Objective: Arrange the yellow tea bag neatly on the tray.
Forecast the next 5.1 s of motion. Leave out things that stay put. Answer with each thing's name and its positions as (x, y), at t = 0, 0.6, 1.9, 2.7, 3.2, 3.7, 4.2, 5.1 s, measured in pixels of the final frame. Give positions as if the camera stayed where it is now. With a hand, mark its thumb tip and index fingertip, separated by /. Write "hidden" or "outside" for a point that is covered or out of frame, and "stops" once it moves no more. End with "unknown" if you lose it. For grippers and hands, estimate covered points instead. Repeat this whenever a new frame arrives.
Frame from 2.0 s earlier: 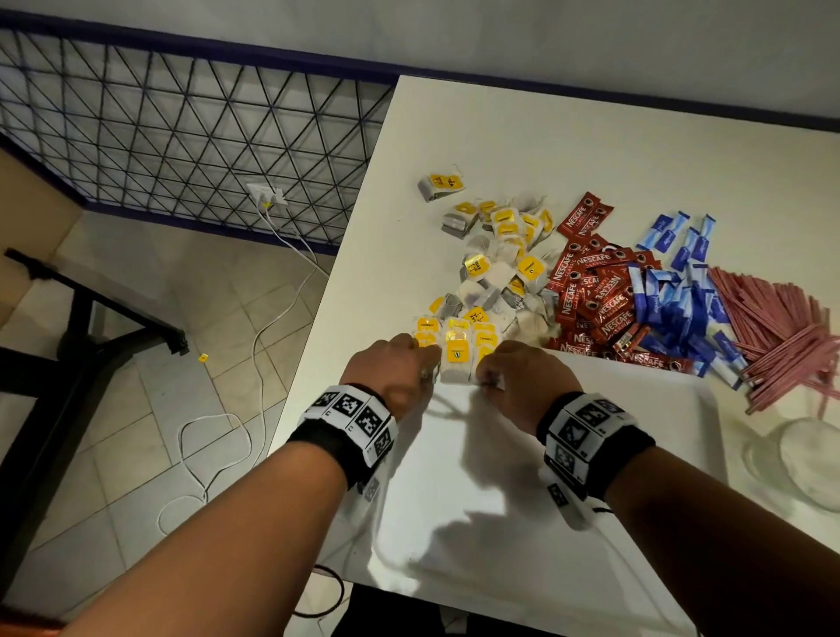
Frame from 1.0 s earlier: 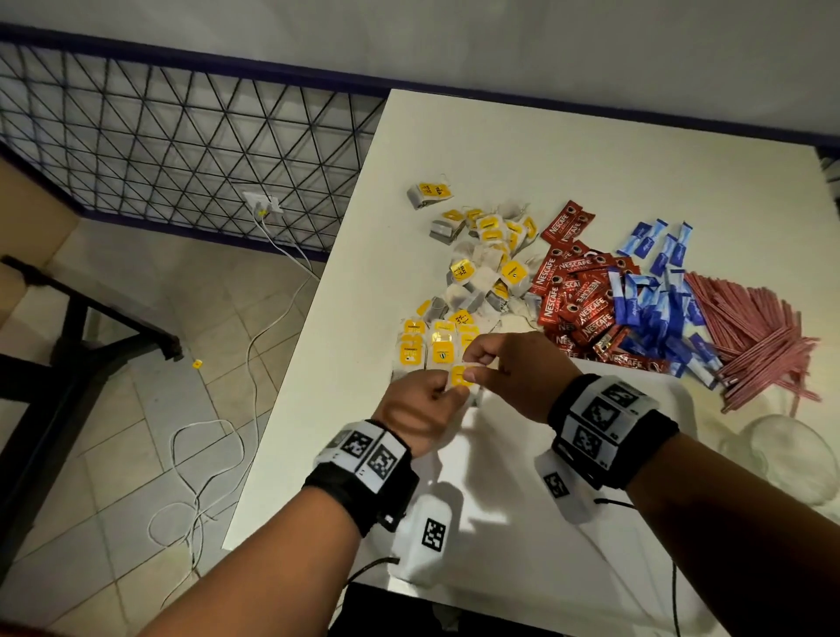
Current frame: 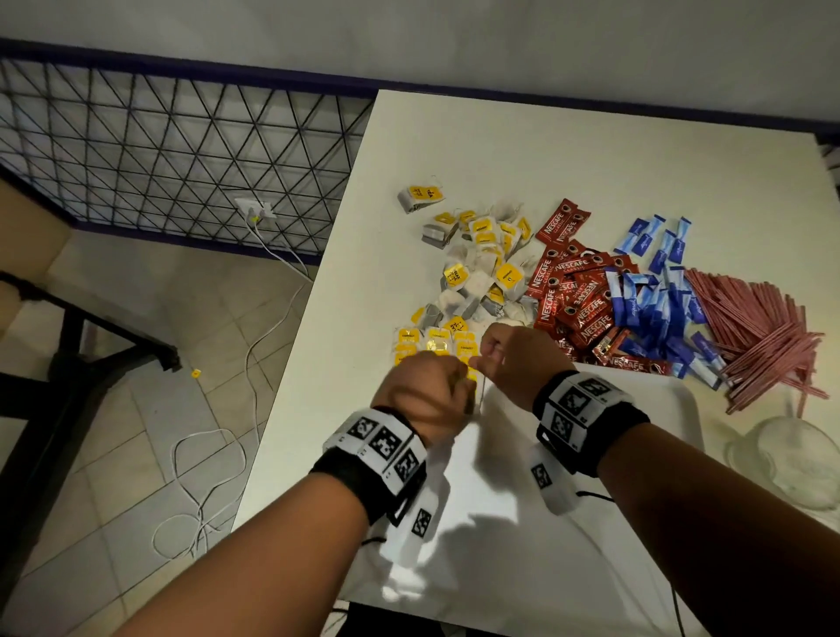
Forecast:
bunch of yellow-tagged tea bags: (484, 239) (502, 239) (490, 285) (494, 351) (450, 353) (425, 349) (381, 380) (361, 396)
yellow-tagged tea bag: hidden hidden hidden (547, 315) (483, 337) (465, 343) (461, 391) (434, 387)
left hand: (470, 382)/(465, 382) (500, 269)/(503, 238) (513, 234)/(508, 226) (512, 280)/(536, 306) (488, 349)/(488, 349) (475, 347)/(472, 351) (411, 383)/(418, 385) (392, 396)/(398, 396)
right hand: (470, 362)/(484, 359) (508, 308)/(511, 309) (497, 255)/(505, 241) (546, 303)/(556, 307) (489, 331)/(490, 348) (471, 320)/(472, 328) (463, 382)/(461, 372) (442, 377)/(441, 367)

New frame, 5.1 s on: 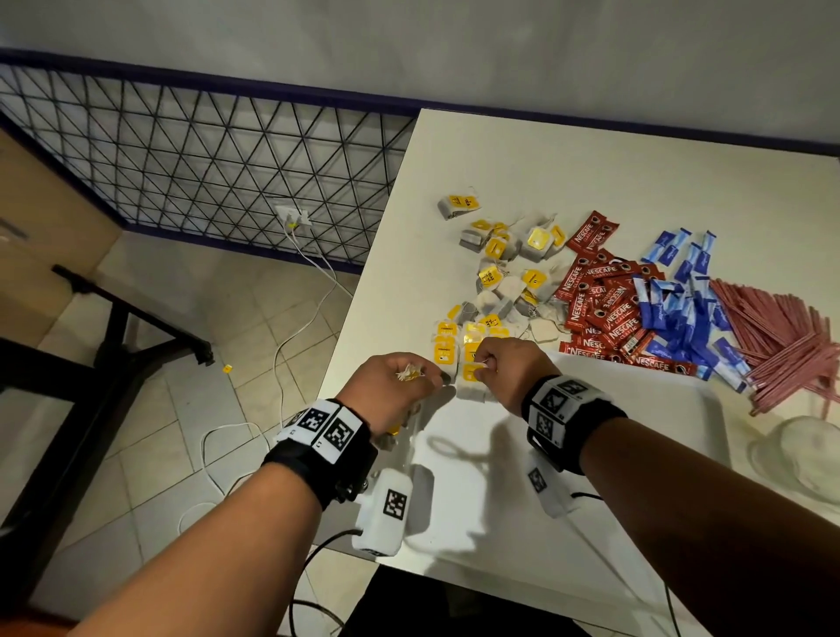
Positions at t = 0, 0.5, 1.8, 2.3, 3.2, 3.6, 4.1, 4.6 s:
bunch of yellow-tagged tea bags: (409, 376) (406, 384) (403, 338) (419, 341) (388, 359) (430, 375) (444, 379) (457, 383)
yellow-tagged tea bag: hidden (422, 366) (450, 351) (454, 335) (441, 380) (444, 364) stops
left hand: (437, 377)/(443, 378) (416, 339)/(421, 345) (435, 345)/(436, 333) (446, 343)/(440, 344) (415, 360)/(414, 360) (443, 376)/(445, 364) (456, 393)/(461, 378) (471, 384)/(470, 370)
right hand: (478, 367)/(477, 358) (433, 368)/(433, 361) (448, 346)/(442, 338) (450, 325)/(446, 322) (437, 371)/(438, 367) (461, 357)/(468, 351) (468, 394)/(465, 382) (495, 383)/(490, 375)

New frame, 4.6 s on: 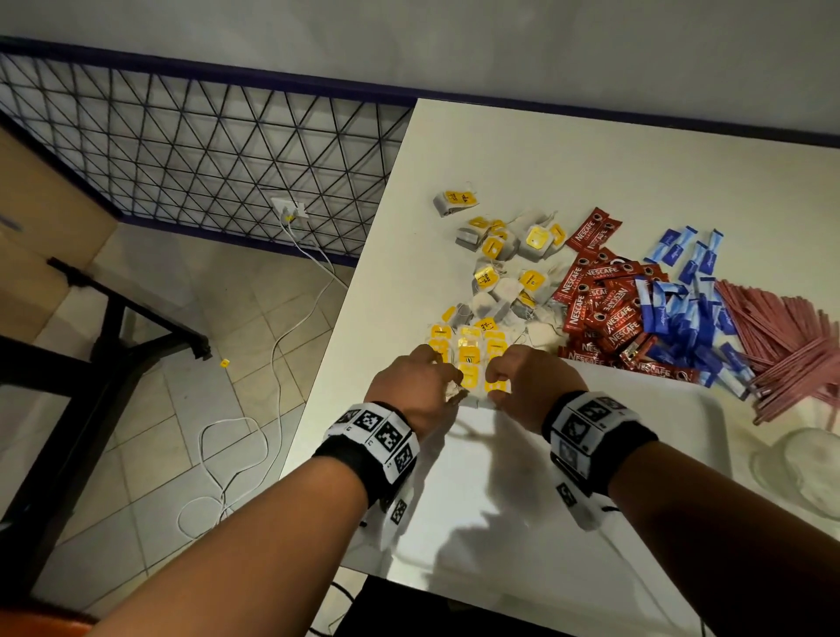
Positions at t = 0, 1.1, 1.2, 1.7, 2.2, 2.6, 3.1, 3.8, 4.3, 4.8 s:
bunch of yellow-tagged tea bags: (451, 390) (467, 382) (474, 384) (434, 356) (461, 398) (451, 403) (472, 416) (455, 397) (454, 391) (430, 379)
yellow-tagged tea bag: hidden (482, 374) (485, 368) (497, 374) (498, 399) (499, 408) (497, 403) hidden hidden (493, 409)
left hand: (465, 392)/(465, 376) (442, 309)/(497, 337) (452, 310)/(500, 340) (482, 364)/(467, 353) (488, 412)/(478, 402) (478, 416)/(467, 408) (491, 425)/(482, 421) (428, 321)/(491, 357) (444, 324)/(479, 347) (466, 392)/(457, 399)
right hand: (491, 390)/(486, 381) (470, 370)/(472, 355) (473, 364)/(467, 356) (487, 373)/(479, 360) (492, 393)/(488, 387) (492, 405)/(488, 395) (492, 384)/(508, 374) (464, 382)/(453, 368) (460, 375)/(463, 360) (453, 373)/(451, 362)

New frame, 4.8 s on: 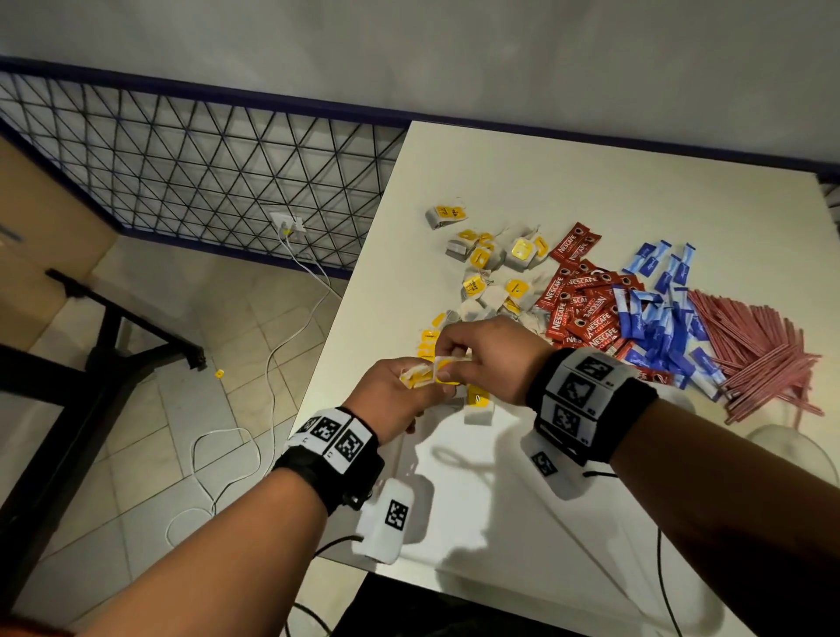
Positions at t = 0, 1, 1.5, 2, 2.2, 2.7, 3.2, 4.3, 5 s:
bunch of yellow-tagged tea bags: (417, 376) (416, 403) (435, 409) (412, 378) (412, 379) (423, 387) (387, 360) (402, 394) (419, 396)
yellow-tagged tea bag: (448, 370) (454, 395) (463, 399) hidden hidden hidden (455, 394) stops
yellow-tagged tea bag: hidden hidden hidden (418, 367) (418, 365) (423, 371) (415, 361) (413, 388) (426, 387)
left hand: (451, 389)/(443, 394) (441, 416)/(438, 405) (453, 418)/(451, 408) (388, 320)/(448, 359) (393, 320)/(450, 358) (419, 330)/(457, 359) (423, 369)/(421, 361) (415, 405)/(402, 402) (430, 396)/(430, 375)
right hand: (439, 370)/(437, 360) (449, 387)/(456, 374) (451, 408)/(450, 392) (425, 364)/(420, 351) (420, 368)/(413, 350) (429, 367)/(433, 361) (423, 357)/(428, 353) (419, 382)/(420, 379) (453, 413)/(450, 393)

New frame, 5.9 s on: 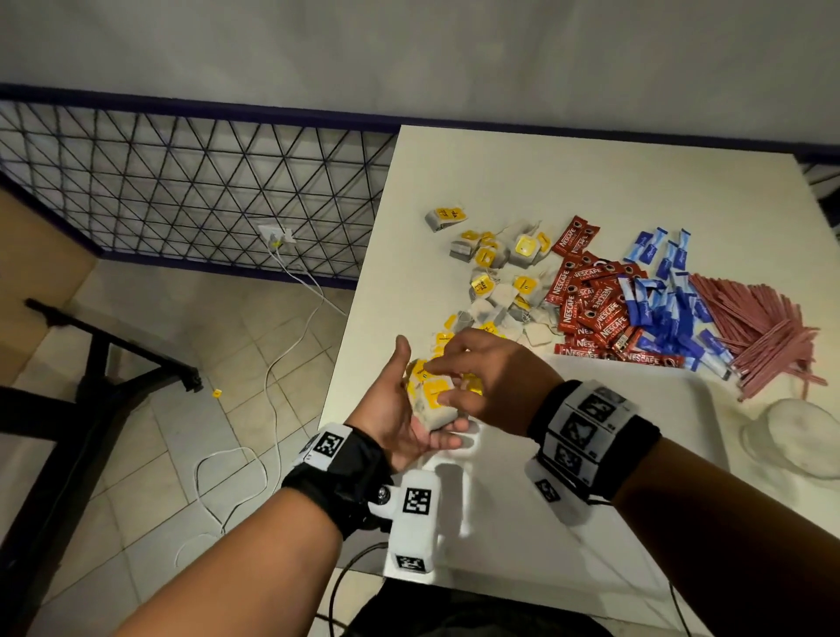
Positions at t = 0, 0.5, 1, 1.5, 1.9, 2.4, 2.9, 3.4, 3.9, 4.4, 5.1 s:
bunch of yellow-tagged tea bags: (428, 401) (415, 370) (476, 405) (490, 424) (501, 444) (454, 421) (456, 412) (429, 396) (458, 420) (451, 417) (438, 412)
yellow-tagged tea bag: (440, 390) (490, 373) (507, 395) (505, 409) stops
yellow-tagged tea bag: hidden hidden hidden hidden hidden (448, 399) (447, 390) (462, 389) (477, 408) (476, 409) hidden
left hand: (402, 334)/(468, 379) (434, 368)/(453, 361) (510, 401)/(497, 424) (504, 419)/(492, 438) (509, 436)/(511, 416) (418, 351)/(491, 390) (418, 338)/(492, 373) (460, 399)/(465, 402) (469, 413)/(454, 427) (477, 420)/(479, 403) (425, 349)/(463, 377)
right hand: (440, 399)/(427, 375) (483, 384)/(478, 374) (511, 381)/(509, 382) (509, 401)/(509, 397) (507, 398)/(513, 395) (469, 397)/(459, 387) (458, 391)/(456, 383) (460, 371)/(455, 367) (476, 390)/(474, 394) (481, 384)/(486, 381) (477, 385)/(471, 382)

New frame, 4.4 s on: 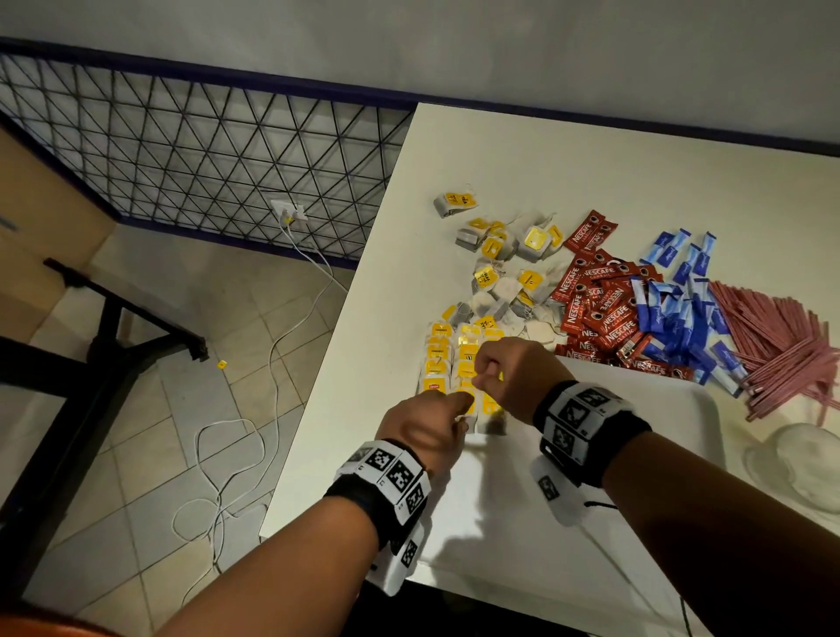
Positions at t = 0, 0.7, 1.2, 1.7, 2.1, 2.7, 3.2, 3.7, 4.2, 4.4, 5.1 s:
yellow-tagged tea bag: hidden hidden hidden hidden hidden hidden hidden (447, 420) (482, 421) (489, 427) (496, 427)
left hand: (466, 417)/(471, 399) (416, 341)/(454, 372) (381, 334)/(463, 378) (425, 388)/(417, 392) (425, 411)/(399, 426) (443, 417)/(441, 408) (442, 414)/(447, 402) (418, 340)/(488, 386) (487, 429)/(475, 450) (491, 439)/(462, 454) (469, 415)/(463, 419)
right hand: (474, 381)/(479, 378) (466, 382)/(461, 378) (412, 393)/(406, 377) (419, 370)/(424, 365) (428, 393)/(432, 386) (492, 411)/(499, 399) (503, 431)/(495, 415) (478, 383)/(469, 377) (492, 400)/(489, 402) (494, 408)/(484, 406) (498, 403)/(495, 405)

